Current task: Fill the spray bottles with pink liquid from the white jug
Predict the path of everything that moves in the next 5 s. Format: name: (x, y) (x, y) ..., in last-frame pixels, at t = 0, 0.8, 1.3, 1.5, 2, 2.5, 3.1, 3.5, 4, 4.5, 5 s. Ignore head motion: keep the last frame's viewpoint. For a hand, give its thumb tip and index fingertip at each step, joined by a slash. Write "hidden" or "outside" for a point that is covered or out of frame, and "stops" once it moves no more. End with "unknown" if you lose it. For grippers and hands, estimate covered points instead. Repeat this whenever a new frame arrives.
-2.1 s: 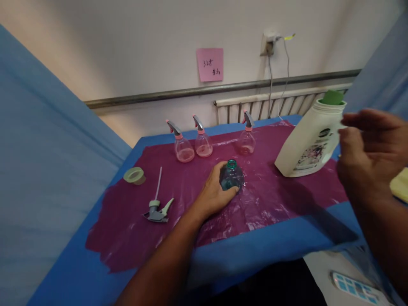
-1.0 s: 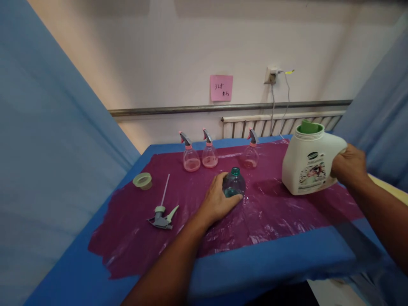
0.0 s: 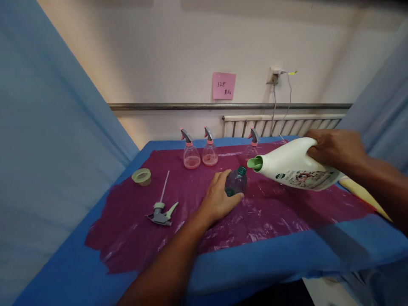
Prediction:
white jug with green spout: (296, 165) (298, 162) (294, 160) (297, 158) (298, 158) (299, 157) (299, 154) stops
right hand: (309, 145)/(308, 143) (308, 141)/(310, 139) (303, 137)/(306, 136) (305, 137)/(306, 136) (307, 137)/(309, 135) (307, 134)/(307, 132) (307, 132)/(308, 131) (310, 131)/(310, 130) (307, 131)/(308, 131) (308, 131)/(311, 129) (309, 130)/(311, 129)

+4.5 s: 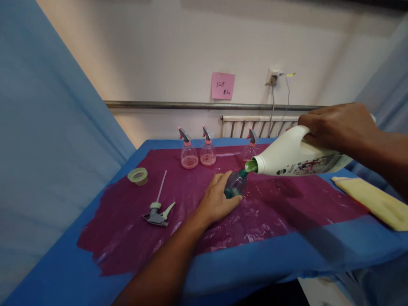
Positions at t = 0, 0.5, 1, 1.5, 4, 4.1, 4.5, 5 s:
white jug with green spout: (298, 154) (298, 154) (298, 155) (297, 156) (307, 160) stops
gray and green spray head: (157, 215) (157, 215) (157, 215) (157, 215) (155, 226) (156, 225) (189, 150) (268, 135)
left hand: (239, 197)/(233, 172) (239, 197)/(232, 172) (238, 197)/(233, 172) (238, 197)/(233, 172) (245, 203)/(235, 179) (245, 203)/(235, 179) (239, 199)/(229, 179) (240, 198)/(230, 175)
right hand: (305, 132)/(308, 131) (307, 132)/(309, 131) (306, 132)/(308, 131) (305, 133)/(307, 132) (156, 219)/(156, 221) (156, 219)/(156, 221) (191, 153)/(182, 145) (251, 140)/(256, 133)

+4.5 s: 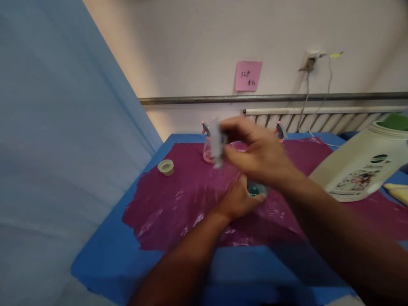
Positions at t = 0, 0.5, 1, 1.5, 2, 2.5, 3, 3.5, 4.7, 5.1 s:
gray and green spray head: (217, 143) (307, 128) (273, 162) (271, 165) (263, 166) stops
left hand: (262, 195)/(252, 174) (263, 194)/(252, 170) (262, 195)/(254, 171) (262, 195)/(255, 172) (264, 195)/(251, 163) (263, 194)/(257, 160) (263, 194)/(254, 159) (263, 194)/(257, 160) (262, 194)/(255, 160) (262, 194)/(250, 157)
right hand: (220, 146)/(211, 137) (286, 133)/(292, 125) (264, 170)/(261, 163) (263, 172)/(258, 167) (254, 174)/(264, 165) (254, 174)/(263, 161) (263, 171)/(261, 158) (262, 171)/(267, 151) (257, 174)/(264, 150) (260, 171)/(265, 153)

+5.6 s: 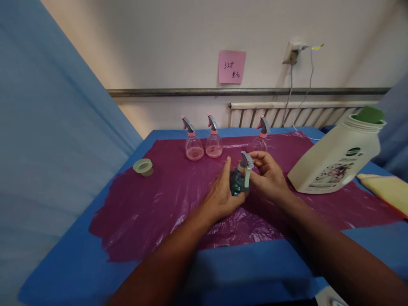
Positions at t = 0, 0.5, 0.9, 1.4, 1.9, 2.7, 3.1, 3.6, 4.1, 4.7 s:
teal translucent bottle: (238, 183) (239, 187) (243, 167) (232, 147) stops
gray and green spray head: (247, 164) (241, 166) (241, 135) (237, 124) stops
pink translucent bottle: (259, 144) (259, 144) (259, 144) (259, 144) (258, 148) (256, 155) (240, 179) stops
gray and pink spray head: (263, 126) (263, 126) (263, 126) (263, 126) (263, 126) (267, 126) (244, 152) (241, 154) (241, 159) (247, 161)
left hand: (245, 194)/(229, 157) (235, 193)/(229, 158) (226, 179)/(221, 157) (231, 182)/(232, 164) (230, 181)/(231, 164) (232, 179)/(230, 162) (248, 190)/(239, 166) (244, 190)/(235, 167) stops
right hand: (239, 172)/(247, 158) (245, 175)/(239, 170) (239, 148)/(243, 143) (232, 133)/(238, 130) (237, 135)/(242, 127) (257, 138)/(261, 136) (236, 166)/(243, 162) (238, 167)/(245, 152) (240, 168)/(248, 149) (238, 172)/(241, 161)

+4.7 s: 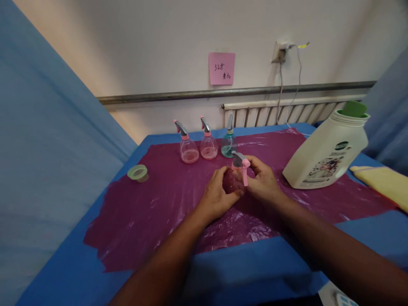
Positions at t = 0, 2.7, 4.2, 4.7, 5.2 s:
white jug with green spout: (326, 150) (326, 150) (326, 151) (327, 150) (338, 147)
gray and pink spray head: (240, 162) (162, 209) stops
left hand: (243, 191)/(231, 168) (242, 192)/(235, 168) (240, 191)/(222, 163) (236, 190)/(221, 165) (240, 189)/(226, 166)
right hand: (232, 173)/(235, 162) (246, 183)/(239, 174) (339, 156)/(341, 155) (342, 156)/(338, 156) (360, 147)/(357, 141)

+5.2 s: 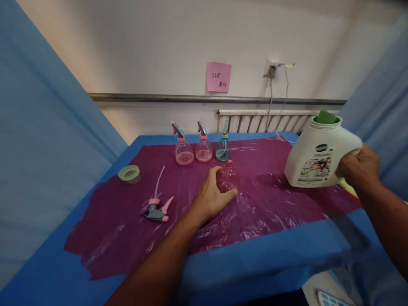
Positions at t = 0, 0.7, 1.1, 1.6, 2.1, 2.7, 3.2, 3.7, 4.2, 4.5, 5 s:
white jug with green spout: (319, 154) (296, 162) (293, 161) (292, 158) (293, 156) (294, 154) (294, 152) (294, 151) stops
right hand: (335, 154)/(333, 150) (312, 145)/(312, 144) (306, 143)/(306, 141) (304, 139)/(306, 137) (304, 136)/(310, 135) (303, 133)/(307, 132) (304, 132)/(307, 129) (304, 130)/(308, 128) stops

